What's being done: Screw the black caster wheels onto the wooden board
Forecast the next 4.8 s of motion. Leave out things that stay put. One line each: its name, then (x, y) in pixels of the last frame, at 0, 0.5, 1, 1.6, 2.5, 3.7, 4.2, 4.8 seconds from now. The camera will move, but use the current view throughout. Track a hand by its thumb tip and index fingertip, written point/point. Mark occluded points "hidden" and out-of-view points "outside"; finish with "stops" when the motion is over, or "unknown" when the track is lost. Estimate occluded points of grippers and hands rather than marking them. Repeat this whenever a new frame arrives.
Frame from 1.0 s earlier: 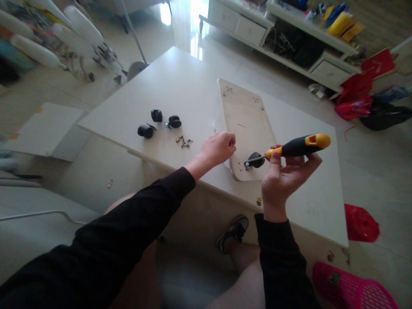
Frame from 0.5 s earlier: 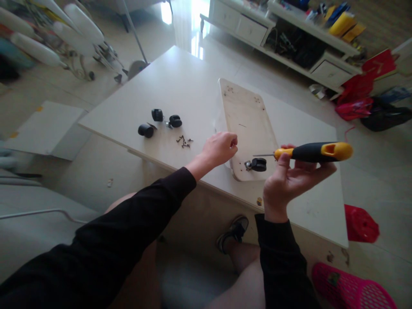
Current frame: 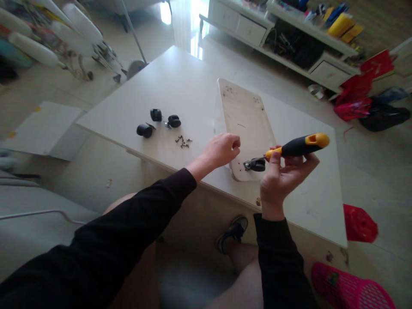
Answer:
yellow and black screwdriver: (293, 149) (297, 147) (298, 147) (299, 148) (298, 144) (300, 144) (302, 152) (300, 142)
left hand: (234, 148)/(239, 150) (260, 160)/(265, 160) (259, 160)/(263, 161) (260, 161)/(263, 161) (260, 159)/(263, 158) (259, 160)/(264, 160) (261, 163)/(265, 164) (261, 162)/(261, 158)
right hand: (274, 152)/(297, 150) (277, 154)/(294, 150) (280, 151)/(298, 150) (278, 149)/(305, 150) (277, 150)/(303, 146) (280, 149)/(304, 147) (276, 147)/(307, 150) (277, 147)/(303, 148)

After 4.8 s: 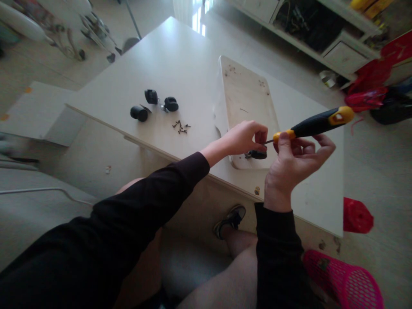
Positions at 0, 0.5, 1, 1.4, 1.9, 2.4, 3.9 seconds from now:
yellow and black screwdriver: (308, 128) (311, 131) (309, 126) (311, 125) (311, 125) (318, 147) (334, 164)
left hand: (264, 150)/(263, 146) (265, 149)/(266, 147) (265, 149)/(265, 147) (264, 148)/(267, 147) (264, 149)/(267, 148) (257, 148)/(261, 142) (202, 112)/(203, 112)
right hand: (282, 133)/(311, 135) (281, 131)/(309, 135) (281, 132)/(311, 131) (287, 134)/(311, 131) (286, 135)/(311, 130) (297, 133)/(324, 133) (324, 151)/(344, 157)

